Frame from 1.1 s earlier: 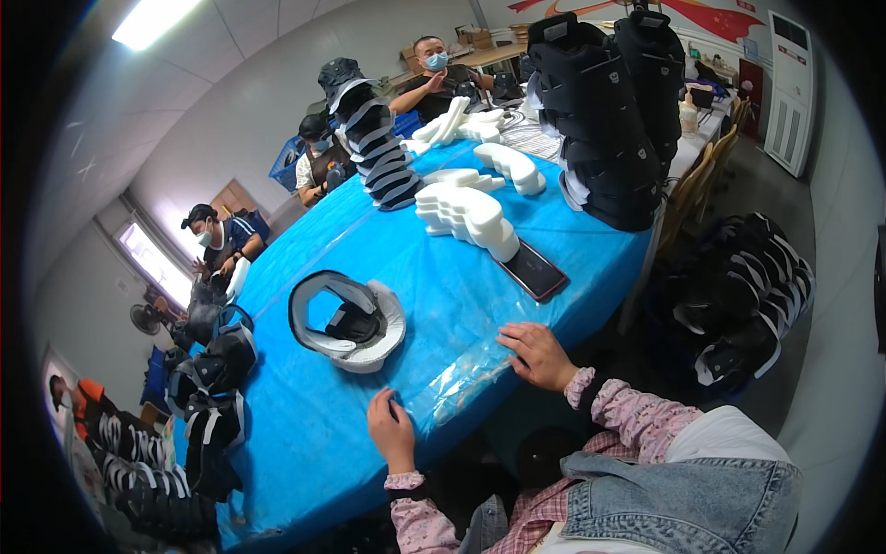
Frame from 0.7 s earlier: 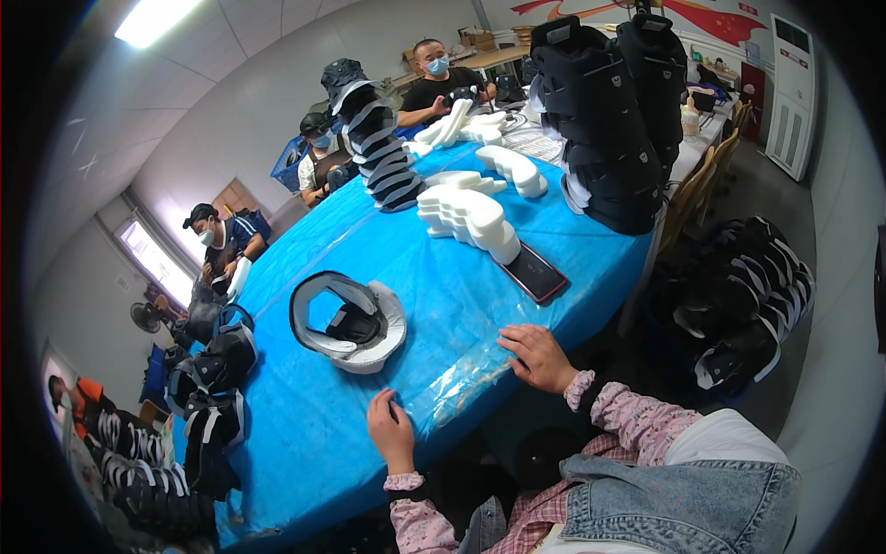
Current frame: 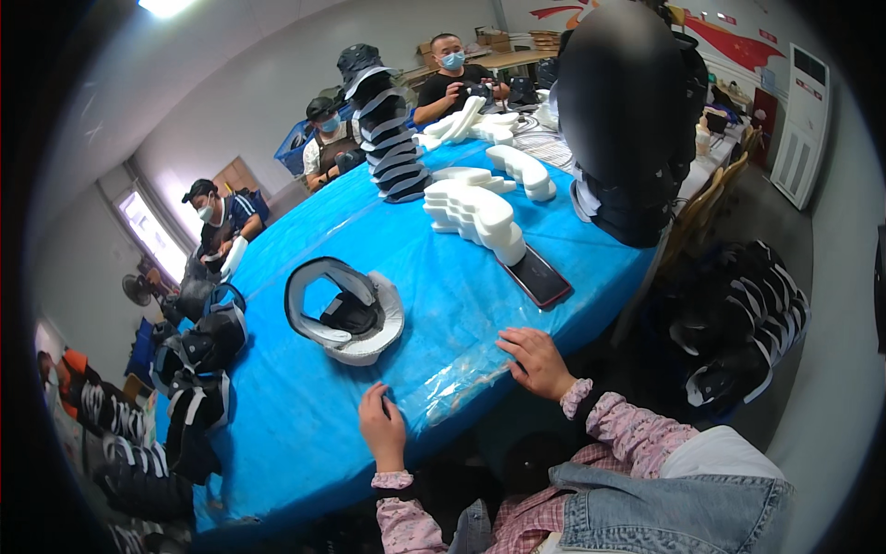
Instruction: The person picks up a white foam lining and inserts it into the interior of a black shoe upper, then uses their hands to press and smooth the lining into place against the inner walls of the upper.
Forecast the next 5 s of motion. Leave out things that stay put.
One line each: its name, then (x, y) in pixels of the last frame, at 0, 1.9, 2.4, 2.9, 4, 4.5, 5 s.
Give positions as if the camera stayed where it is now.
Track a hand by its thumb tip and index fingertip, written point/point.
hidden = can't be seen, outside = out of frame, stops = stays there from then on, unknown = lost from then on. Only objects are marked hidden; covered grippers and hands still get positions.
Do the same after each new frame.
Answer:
black shoe upper: (343, 310) (343, 310) (343, 310) (343, 310) (343, 309) (376, 352) (377, 354)
left hand: (385, 400)/(385, 390) (385, 399)/(385, 389) (383, 399)/(372, 388) (373, 401)/(365, 390) (343, 337)/(329, 346) (378, 398)/(364, 383) (387, 394)/(376, 386)

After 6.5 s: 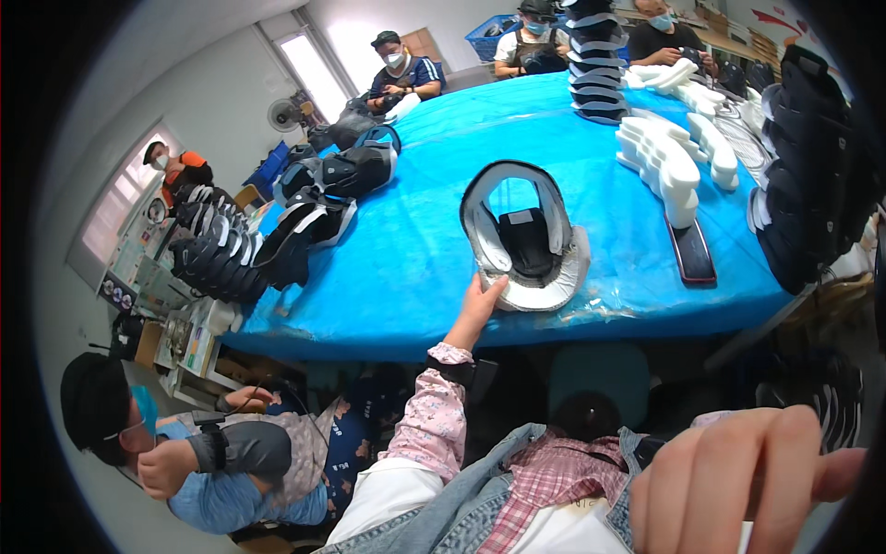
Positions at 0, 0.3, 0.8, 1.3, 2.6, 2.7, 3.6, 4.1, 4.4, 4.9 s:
black shoe upper: (523, 235) (521, 194) (594, 195) (602, 211) (591, 245) (589, 245) (591, 229) stops
white foam lining: (663, 147) (663, 147) (663, 147) (663, 147) (674, 150) (671, 151) (620, 108) (509, 248) (528, 283) (526, 284)
left hand: (503, 276)/(499, 268) (507, 263)/(504, 245) (494, 259)/(509, 217) (499, 233)/(487, 192) (553, 288)/(524, 233) (554, 289)/(526, 235) (524, 256)/(492, 218) (483, 258)/(457, 224) (527, 297)/(469, 237) (523, 321)/(473, 252)

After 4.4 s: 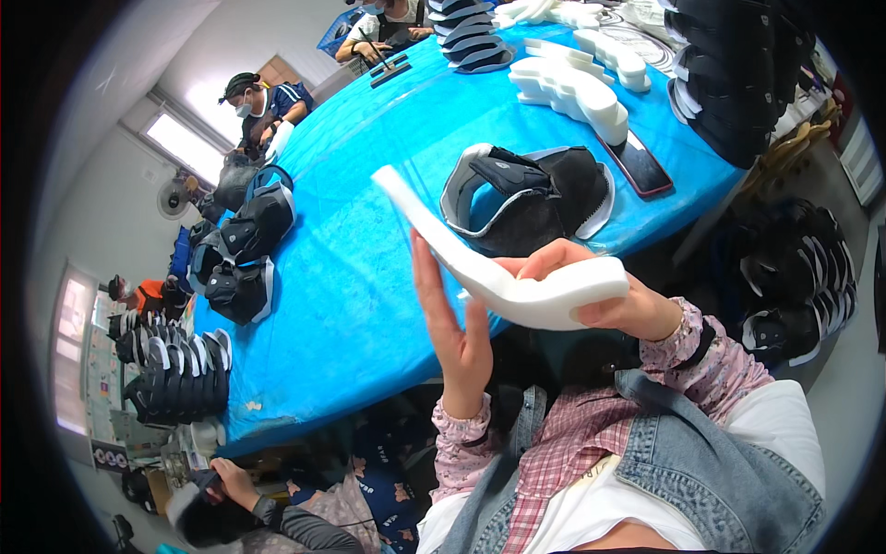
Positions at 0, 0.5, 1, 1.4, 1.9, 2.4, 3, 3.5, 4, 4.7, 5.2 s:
black shoe upper: (526, 198) (526, 198) (526, 198) (526, 198) (526, 198) (503, 234) (533, 211) (542, 212) (542, 213) (537, 215) (533, 209)
white foam lining: (491, 281) (489, 284) (493, 291) (494, 292) (517, 314) (398, 180) (499, 149) (505, 187) (498, 190) (480, 198) (495, 185)
left hand: (495, 295)/(401, 258) (509, 329)/(414, 273) (488, 337)/(433, 302) (488, 343)/(436, 305) (514, 338)/(462, 310) (522, 241)/(453, 200) (519, 238)/(437, 199) (528, 239)/(438, 196) (525, 238)/(436, 195) (487, 252)/(452, 206) (475, 190)/(473, 183)
right hand: (576, 322)/(524, 272) (549, 293)/(552, 249) (552, 309)/(566, 252) (552, 309)/(567, 255) (558, 347)/(535, 231) (381, 153)/(384, 182) (480, 165)/(471, 141) (511, 187)/(505, 181) (503, 192)/(505, 184) (488, 205)/(485, 195) (493, 163)/(509, 140)

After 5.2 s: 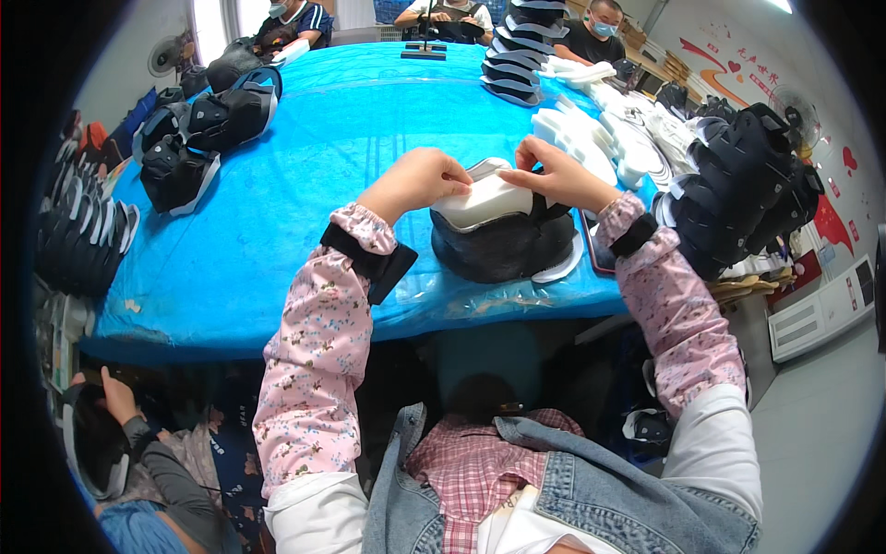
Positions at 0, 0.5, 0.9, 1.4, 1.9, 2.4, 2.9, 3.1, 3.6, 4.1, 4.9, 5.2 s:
black shoe upper: (501, 235) (503, 236) (500, 234) (514, 236) (505, 238) (503, 239) (505, 242) (503, 215) (512, 214) (509, 218) (485, 244) (487, 239)
white foam lining: (479, 198) (480, 195) (478, 197) (476, 195) (481, 197) (480, 199) (481, 211) (487, 240) (493, 282) (488, 290) (463, 227) (457, 209)
left hand: (467, 192)/(466, 186) (462, 182)/(456, 179) (463, 193)/(448, 185) (497, 246)/(492, 230) (464, 188)/(450, 177) (462, 193)/(448, 187) (458, 207)/(448, 199) (458, 231)/(452, 222) (454, 274)/(454, 266) (458, 283)/(449, 278) (435, 228)/(430, 191) (425, 203)/(414, 177)
right hand: (502, 177)/(519, 167) (508, 186)/(509, 193) (502, 193)/(502, 174) (500, 178)/(511, 172) (495, 182)/(501, 175) (495, 185)/(495, 159) (498, 203)/(502, 180) (512, 228)/(515, 201) (521, 269)/(525, 244) (522, 274)/(524, 257) (495, 200)/(501, 191) (486, 172)/(488, 156)

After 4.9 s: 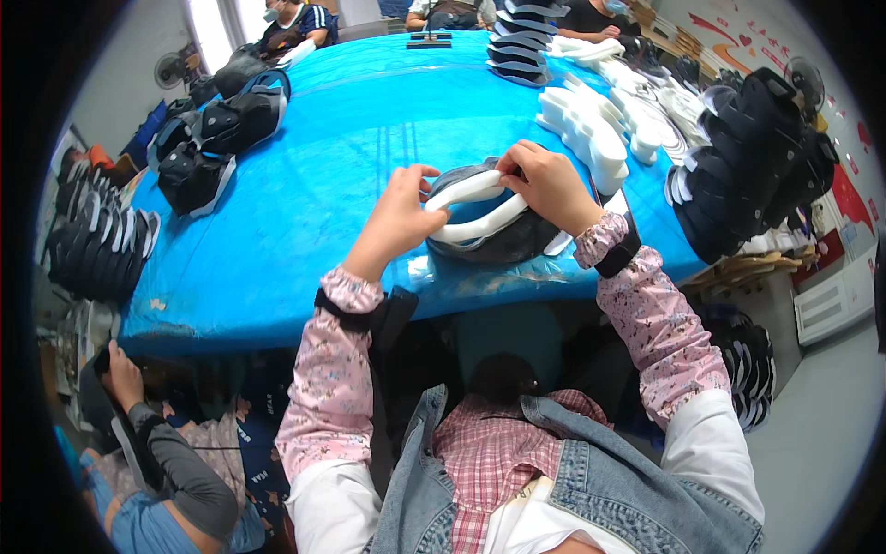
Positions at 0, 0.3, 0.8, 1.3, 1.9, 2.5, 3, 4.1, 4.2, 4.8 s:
black shoe upper: (496, 222) (499, 217) (502, 213) (506, 213) (503, 214) (503, 214) (509, 214) (492, 145) (438, 191) (431, 208)
white foam lining: (473, 205) (467, 189) (480, 174) (481, 162) (475, 174) (473, 179) (472, 182) (456, 167) (474, 208) (426, 238)
left hand: (446, 208)/(440, 172) (435, 184)/(424, 159) (469, 199)/(465, 180) (467, 174)/(458, 170) (460, 203)/(452, 195) (458, 215)/(452, 206) (476, 227)/(468, 201) (464, 230)/(457, 212) (495, 265)/(473, 227) (423, 265)/(411, 247)
right hand: (504, 177)/(509, 168) (492, 150)/(495, 135) (519, 162)/(509, 154) (520, 171)/(506, 150) (510, 181)/(509, 169) (528, 199)/(521, 193) (522, 207)/(516, 194) (512, 189)/(487, 140) (509, 229)/(484, 193) (470, 238)/(474, 220)

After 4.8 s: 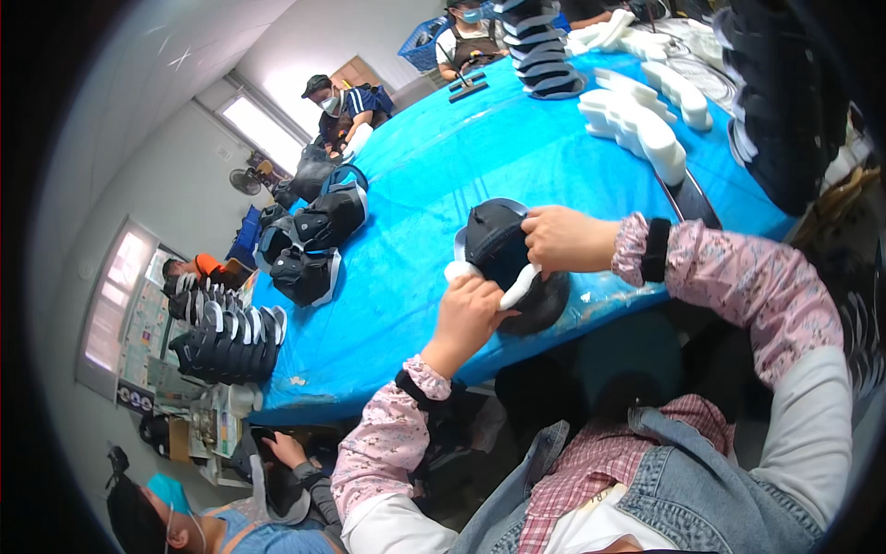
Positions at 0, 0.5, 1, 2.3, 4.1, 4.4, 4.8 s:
black shoe upper: (509, 260) (509, 258) (507, 256) (575, 261) (586, 362) (596, 396) (569, 414)
white foam lining: (512, 288) (516, 287) (512, 288) (604, 325) (608, 385) (659, 361) hidden
left hand: (516, 312)/(501, 300) (522, 304)/(514, 295) (516, 312)/(500, 302) (548, 331)/(520, 293) (643, 486)/(660, 461) (588, 483)/(569, 431) (538, 464)/(544, 423)
right hand: (552, 277)/(551, 259) (540, 286)/(546, 281) (531, 295)/(542, 291) (572, 366)/(568, 323) (618, 399)/(617, 369) (633, 380)/(610, 355) (620, 451)/(597, 408)

